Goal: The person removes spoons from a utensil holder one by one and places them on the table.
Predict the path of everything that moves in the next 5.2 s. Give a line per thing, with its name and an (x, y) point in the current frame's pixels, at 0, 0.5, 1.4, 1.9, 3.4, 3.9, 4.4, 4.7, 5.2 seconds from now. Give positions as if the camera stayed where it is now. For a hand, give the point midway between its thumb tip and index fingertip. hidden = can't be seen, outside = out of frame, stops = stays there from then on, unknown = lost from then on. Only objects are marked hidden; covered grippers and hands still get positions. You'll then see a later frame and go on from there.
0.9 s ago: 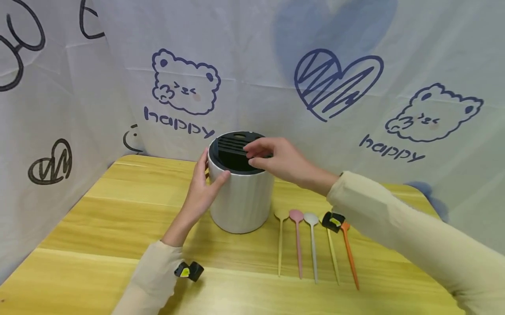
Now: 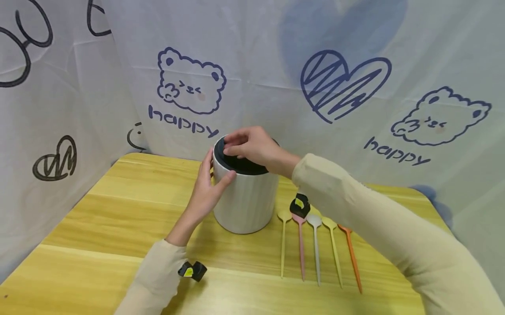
dark blue spoon: hidden (222, 144) (224, 149) (228, 143) (260, 111) (270, 122) (274, 153) (278, 171) (286, 190)
right hand: (224, 148) (222, 149) (229, 148) (233, 139) (269, 83) (275, 96) (278, 124) (279, 141) (284, 158)

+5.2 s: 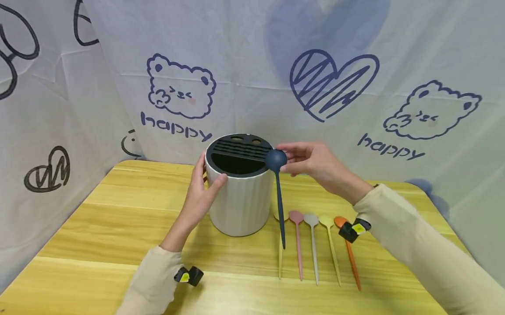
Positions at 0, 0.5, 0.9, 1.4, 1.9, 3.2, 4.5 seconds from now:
dark blue spoon: (279, 191) (289, 207) (298, 219) (315, 230) (340, 238) (366, 246) (366, 250)
right hand: (276, 159) (284, 173) (292, 185) (308, 197) (330, 206) (353, 215) (353, 219)

